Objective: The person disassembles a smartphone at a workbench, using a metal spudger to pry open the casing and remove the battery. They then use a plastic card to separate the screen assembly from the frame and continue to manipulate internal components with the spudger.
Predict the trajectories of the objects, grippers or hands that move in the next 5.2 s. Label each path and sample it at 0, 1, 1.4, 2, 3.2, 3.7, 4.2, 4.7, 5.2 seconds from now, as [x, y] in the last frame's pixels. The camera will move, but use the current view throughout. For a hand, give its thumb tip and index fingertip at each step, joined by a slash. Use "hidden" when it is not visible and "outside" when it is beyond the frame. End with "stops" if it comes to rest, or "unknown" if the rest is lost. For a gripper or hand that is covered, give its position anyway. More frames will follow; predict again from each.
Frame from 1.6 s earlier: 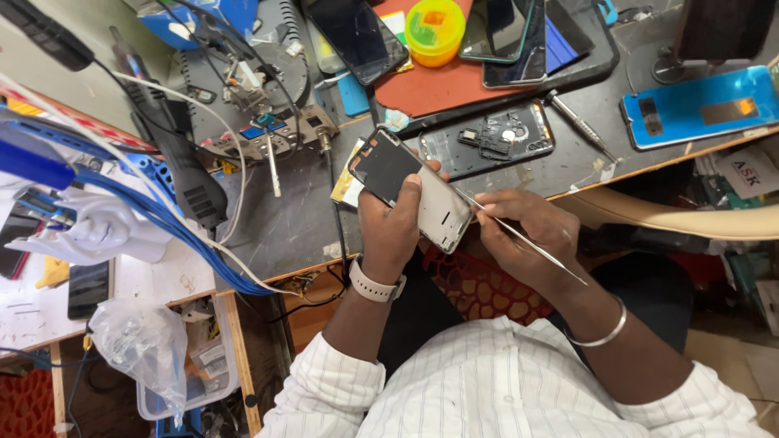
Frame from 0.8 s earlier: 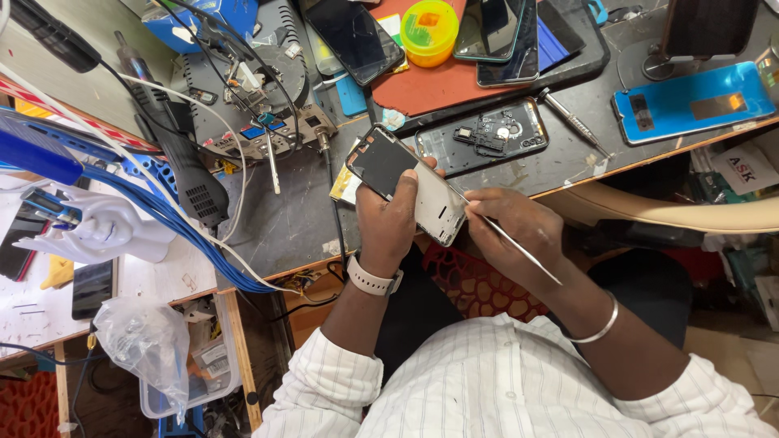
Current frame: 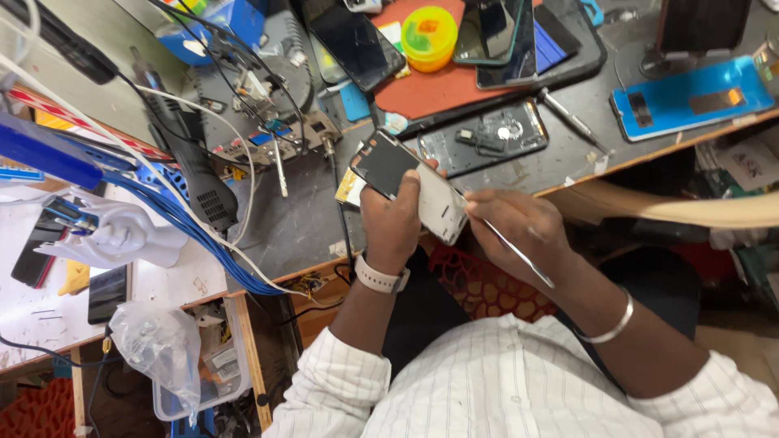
metal spudger: [511, 247] [508, 240] [496, 233] [497, 229] [516, 206] [486, 193] [475, 197] [483, 200] [485, 206]
left hand: [413, 174]/[426, 163] [411, 175]/[420, 162] [414, 173]/[426, 163] [412, 176]/[423, 166] [412, 174]/[425, 164] [413, 174]/[420, 178] stops
right hand: [467, 208]/[471, 203] [465, 209]/[472, 203] [455, 201]/[461, 197] [451, 198]/[457, 194] [457, 192]/[468, 187] [433, 177]/[442, 171] stops

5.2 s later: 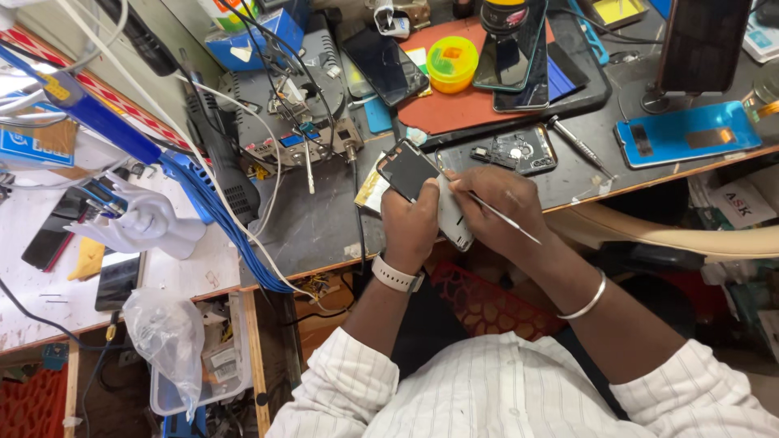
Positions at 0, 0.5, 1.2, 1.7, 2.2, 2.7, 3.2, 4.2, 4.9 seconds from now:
metal spudger: [499, 214] [494, 207] [479, 191] [483, 185] [480, 178] [539, 195] [609, 166] [632, 133] [632, 133]
left hand: [431, 180]/[435, 190] [436, 182]/[435, 195] [434, 180]/[436, 186] [437, 182]/[439, 192] [440, 184]/[442, 194] [428, 177]/[435, 168] [421, 171]/[433, 164] [426, 177]/[435, 166] [424, 179]/[429, 165]
right hand: [450, 181]/[458, 180] [445, 174]/[451, 172] [434, 164]/[442, 159] [437, 159]/[440, 159] [436, 158]/[442, 156] [478, 174]/[481, 160] [578, 188]/[564, 218] [631, 150]/[675, 144] outside/[771, 119]

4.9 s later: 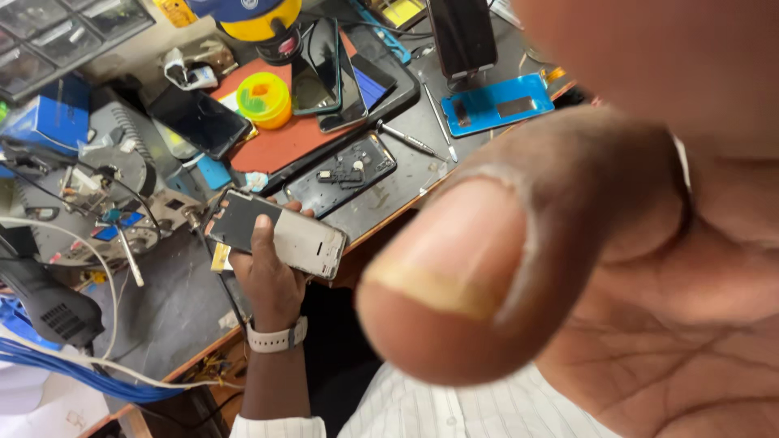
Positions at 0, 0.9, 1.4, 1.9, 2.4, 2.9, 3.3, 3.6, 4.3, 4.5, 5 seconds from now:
grey and black phone screen frame: [278, 235] [302, 253] [391, 185] [333, 218] [273, 238] [238, 252] [268, 250] [314, 215] [299, 214] stops
white and yellow phone battery: [223, 257] [223, 257] [252, 219] [284, 228] [244, 239] [227, 242] [262, 221] [306, 180] hidden hidden hidden
black opened phone chassis: [342, 176] [342, 176] [342, 176] [342, 176] [342, 176] [337, 176] [343, 190] [361, 202] stops
green-edged smartphone: [316, 67] [316, 67] [316, 67] [316, 67] [316, 67] [316, 67] [316, 67] [316, 67] [324, 62] [323, 60] [335, 59]
left hand: [263, 219]/[268, 202] [314, 202]/[337, 190] [270, 237]/[216, 212] [254, 221]/[275, 207] [252, 240]/[262, 238] [245, 238]/[252, 231] [288, 222]/[285, 201] [322, 191]/[309, 171] [360, 229]/[286, 182] [357, 239]/[279, 189] [340, 221]/[280, 183]
right hand: [515, 140]/[449, 90] [389, 221]/[374, 207] [431, 181]/[416, 169] [370, 221]/[357, 199] [324, 257]/[320, 227] [392, 172]/[377, 172] [374, 188]/[365, 184] [385, 179]/[375, 154] [311, 92]/[355, 49] [301, 86]/[352, 40] [321, 70]/[357, 65]

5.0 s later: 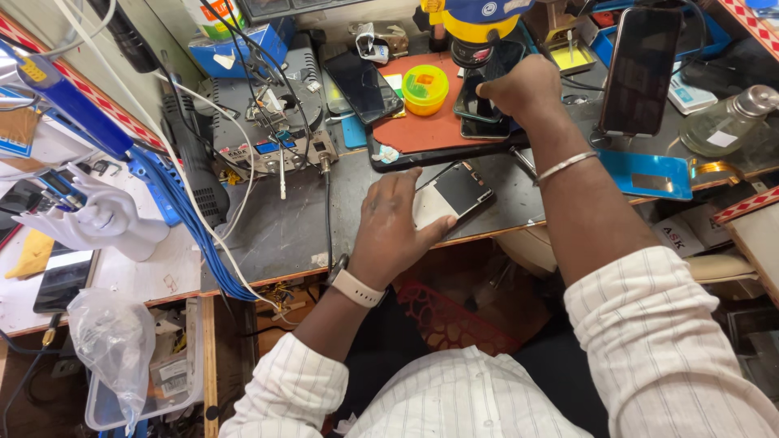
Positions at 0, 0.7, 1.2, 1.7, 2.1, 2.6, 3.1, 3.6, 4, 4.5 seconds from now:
green-edged smartphone: [489, 83] [489, 110] [429, 208] [450, 193] [450, 193] [450, 193] hidden hidden hidden hidden
dark glossy smartphone: [483, 128] [485, 109] [486, 97] [484, 99] [482, 99] [484, 95] [433, 197] [450, 196] stops
left hand: [451, 222]/[415, 169] [447, 145]/[428, 133] [439, 194]/[426, 163] [452, 238]/[430, 159] [449, 240]/[426, 165] [450, 240]/[420, 159] [435, 242]/[399, 170] [459, 254]/[427, 162] [445, 253]/[429, 163] [441, 242]/[424, 180]
right hand: [477, 88]/[509, 95] [495, 101]/[499, 115] [465, 109]/[526, 75] [461, 118]/[513, 80] [457, 117]/[521, 69] [477, 83]/[488, 91] [436, 208]/[429, 205] [494, 257]/[476, 245] [497, 331]/[500, 331] [496, 328]/[498, 323]

